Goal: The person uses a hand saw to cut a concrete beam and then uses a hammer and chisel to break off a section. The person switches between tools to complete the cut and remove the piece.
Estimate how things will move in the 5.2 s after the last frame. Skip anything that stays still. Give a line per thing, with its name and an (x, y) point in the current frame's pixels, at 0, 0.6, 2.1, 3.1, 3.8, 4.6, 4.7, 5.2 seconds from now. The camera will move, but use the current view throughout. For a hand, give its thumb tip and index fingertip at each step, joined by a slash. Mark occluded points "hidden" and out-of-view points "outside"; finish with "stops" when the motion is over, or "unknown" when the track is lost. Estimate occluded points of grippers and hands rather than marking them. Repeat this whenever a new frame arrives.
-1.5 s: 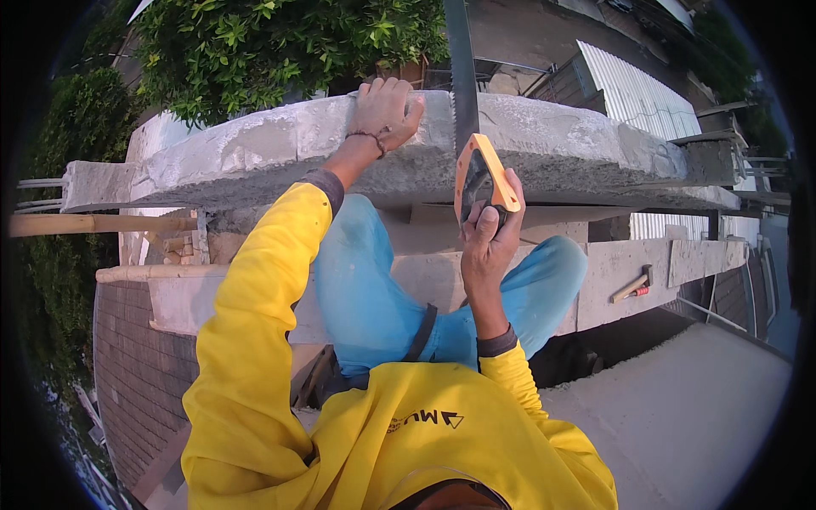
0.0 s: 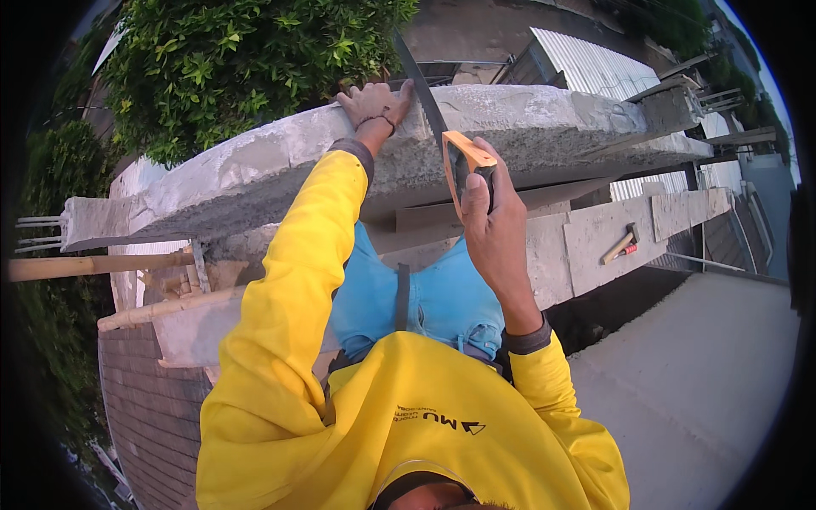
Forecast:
hand saw with orange handle: (445, 131) (452, 187) (458, 228) (442, 169) (442, 182) (449, 213) (425, 120) (428, 151)
left hand: (410, 83)/(383, 94) (392, 83)/(382, 95) (394, 100)/(378, 91) stops
right hand: (475, 174)/(480, 141) (477, 250)/(494, 207) (495, 321)/(500, 265) (457, 243)/(474, 206) (462, 263)/(471, 234) (478, 275)/(483, 237) (448, 173)/(455, 148) (455, 203)/(461, 167)

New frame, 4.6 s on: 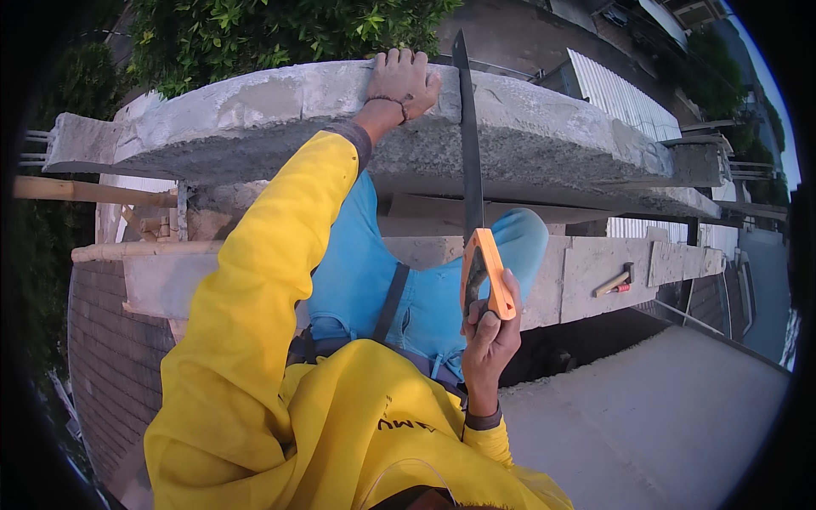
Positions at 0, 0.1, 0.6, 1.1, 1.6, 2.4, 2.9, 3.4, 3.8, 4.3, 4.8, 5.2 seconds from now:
hand saw with orange handle: (474, 210) (468, 102) (467, 134) (466, 168) (469, 112) (475, 259) (476, 257) (474, 238) (463, 111) (472, 254) (473, 251) (465, 156)
right hand: (494, 288)/(504, 246) (479, 166)/(491, 141) (486, 200)/(498, 163) (468, 252)/(484, 216) (473, 183)/(486, 155) (497, 380)/(504, 323) (503, 387)/(507, 332) (498, 346)/(502, 298) (459, 178)/(477, 153) (482, 343)/(499, 319) (484, 339)/(492, 324) (470, 229)/(485, 219)

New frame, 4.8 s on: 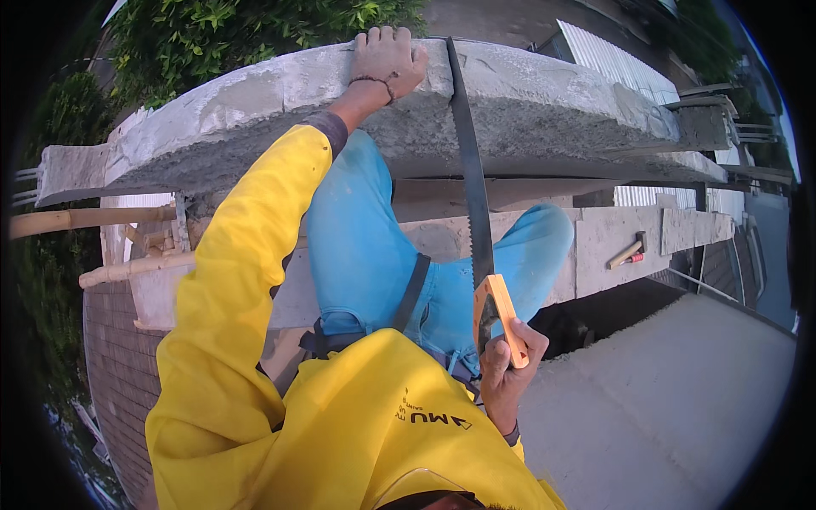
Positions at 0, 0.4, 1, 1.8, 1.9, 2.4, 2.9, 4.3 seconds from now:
hand saw with orange handle: (479, 232) (462, 132) (464, 147) (458, 138) (456, 96) (479, 228) (471, 202) (454, 99)
right hand: (498, 326)/(506, 309) (475, 209)/(489, 196) (477, 234)/(490, 223) (467, 186)/(487, 172) (458, 146)/(474, 134) (494, 319)/(506, 288) (484, 297)/(492, 280) (448, 146)/(460, 137)

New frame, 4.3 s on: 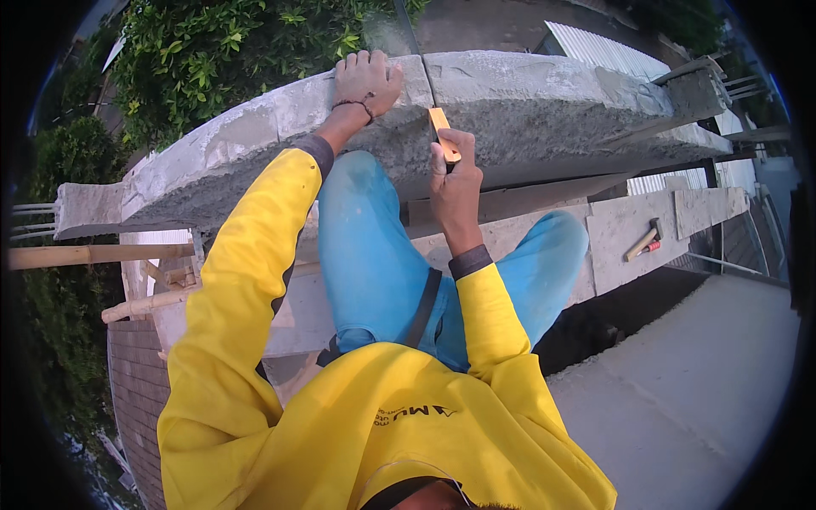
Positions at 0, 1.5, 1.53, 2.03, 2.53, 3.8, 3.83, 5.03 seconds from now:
hand saw with orange handle: (435, 108) (437, 154) (430, 131) (437, 129) (438, 130) (440, 141) (441, 152) (448, 183)
left hand: (396, 66)/(378, 59) (402, 69)/(382, 61) (402, 69)/(382, 60) (402, 69)/(377, 53) (402, 76)/(380, 62) (413, 118)/(400, 51) (413, 120)/(401, 53) (405, 119)/(393, 50)
right hand: (436, 155)/(446, 145) (453, 193)/(465, 179) (448, 182)/(459, 168) (442, 182)/(445, 152) (436, 178)/(441, 160) (454, 201)/(464, 175) (457, 224)/(468, 197) (448, 274)/(461, 250)

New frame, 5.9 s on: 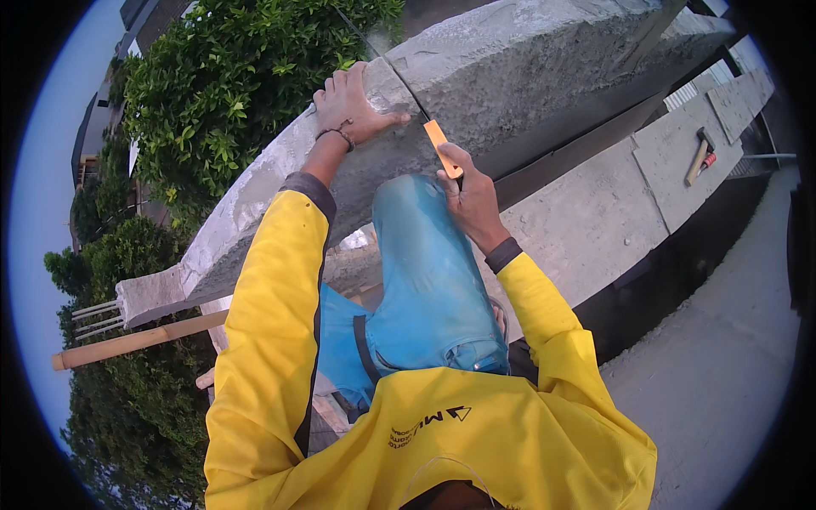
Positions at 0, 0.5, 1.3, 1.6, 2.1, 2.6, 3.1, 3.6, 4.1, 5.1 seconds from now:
hand saw with orange handle: (428, 121) (431, 126) (507, 242) (477, 205) (501, 236) (497, 232) (496, 225) (483, 196) (486, 203) (495, 219)
left hand: (404, 120)/(363, 64) (407, 117)/(364, 60) (403, 117)/(364, 61) (404, 118)/(363, 60) (403, 118)/(363, 61) (404, 120)/(365, 63) (406, 115)/(366, 60) (420, 111)/(377, 58) (413, 104)/(364, 61) (407, 118)/(366, 60)
right hand: (451, 181)/(456, 154) (465, 186)/(469, 160) (530, 345)/(537, 322) (487, 256)/(492, 229) (511, 306)/(524, 279) (508, 297)/(518, 271) (514, 283)/(518, 265) (513, 250)/(513, 236) (474, 152)/(470, 147) (525, 258)/(509, 248)

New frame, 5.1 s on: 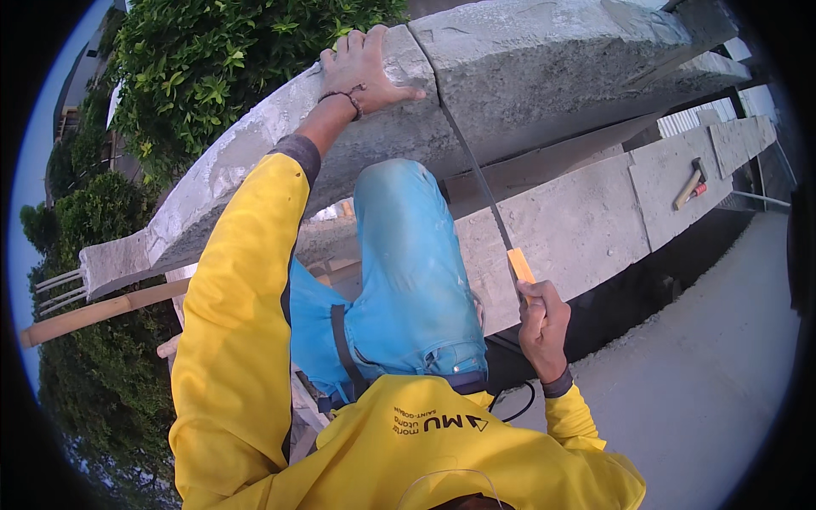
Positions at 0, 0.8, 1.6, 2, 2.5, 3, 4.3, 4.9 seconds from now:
hand saw with orange handle: (497, 217) (450, 123) (486, 201) (483, 196) (475, 181) (461, 158) (487, 201) (517, 258)
right hand: (523, 261)/(508, 249) (470, 163)/(460, 157) (511, 239)/(494, 231) (509, 248)/(495, 242) (500, 235)/(488, 230) (482, 204)/(472, 198) (500, 237)/(489, 226) (556, 347)/(547, 339)

